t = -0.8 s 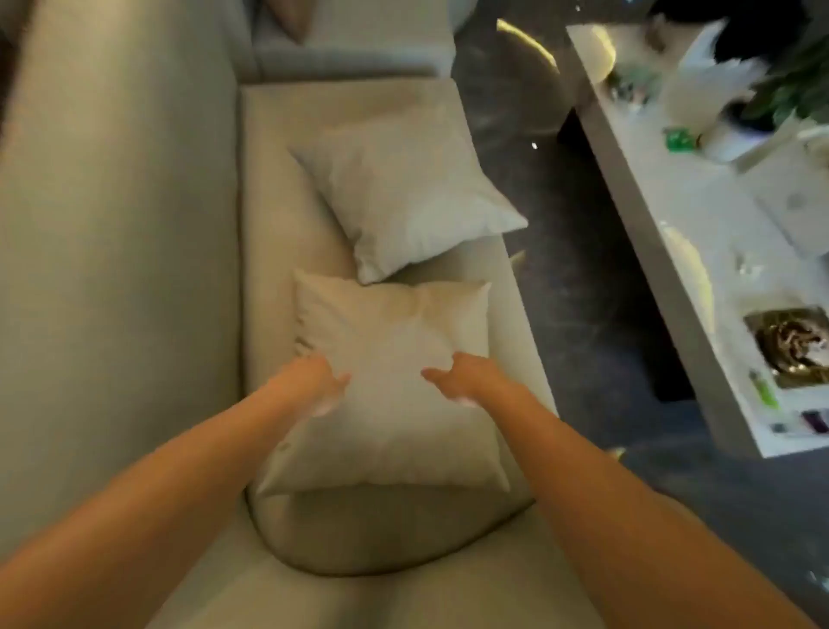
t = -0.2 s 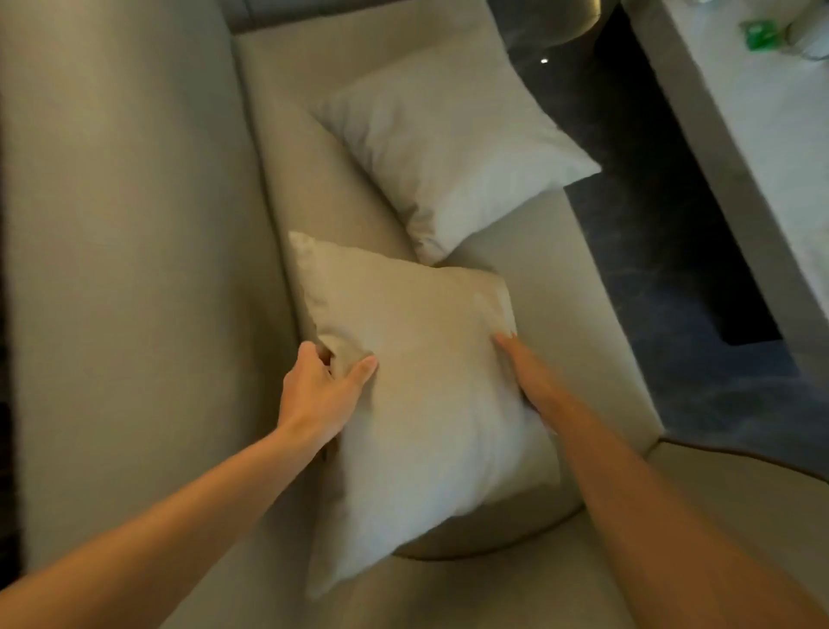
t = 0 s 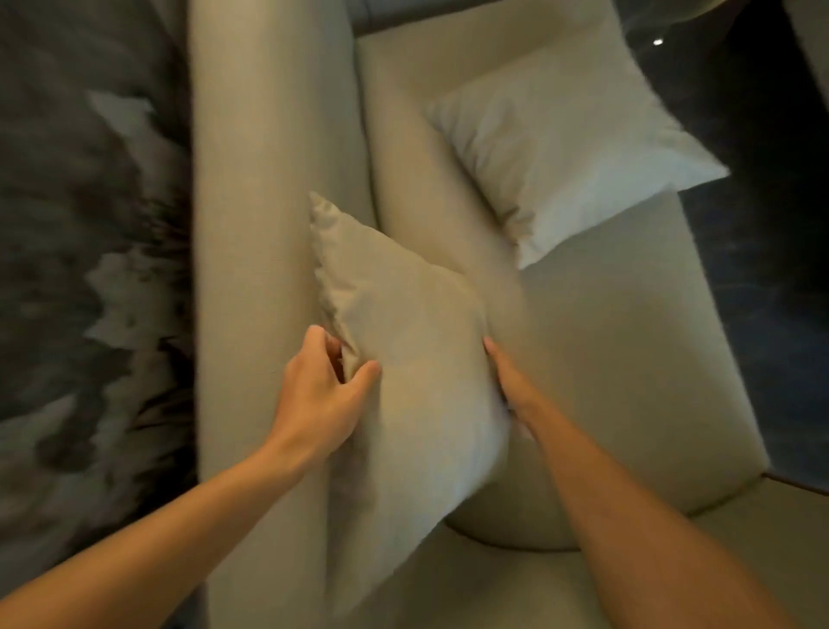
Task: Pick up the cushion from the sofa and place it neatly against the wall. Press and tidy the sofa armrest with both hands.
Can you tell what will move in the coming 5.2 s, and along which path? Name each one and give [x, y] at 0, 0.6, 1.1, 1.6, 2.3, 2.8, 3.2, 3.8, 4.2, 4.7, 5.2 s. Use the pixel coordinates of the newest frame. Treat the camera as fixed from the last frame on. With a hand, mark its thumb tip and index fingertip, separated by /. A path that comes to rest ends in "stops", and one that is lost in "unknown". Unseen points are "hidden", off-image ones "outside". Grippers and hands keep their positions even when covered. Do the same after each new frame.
light beige cushion: [404, 396] [408, 320] stops
light beige cushion: [570, 140] [570, 140] [555, 152] [399, 87] [385, 68] stops
curved beige sofa section: [518, 337] [518, 337] [518, 337] [518, 337] [518, 337] [518, 337] [526, 434] [523, 396] [486, 329] [485, 335] [520, 366]
left hand: [375, 363]/[344, 364] [496, 206]/[484, 212] [519, 190]/[514, 202] [365, 45]/[358, 71] [279, 360]/[280, 342] outside outside outside [381, 605]/[325, 522] [364, 607]/[341, 527] outside
right hand: [482, 340]/[473, 344] [568, 177]/[597, 145] [565, 170]/[609, 139] [435, 99]/[441, 121] [385, 347]/[394, 315] outside outside outside outside/[501, 573] outside/[494, 572] outside

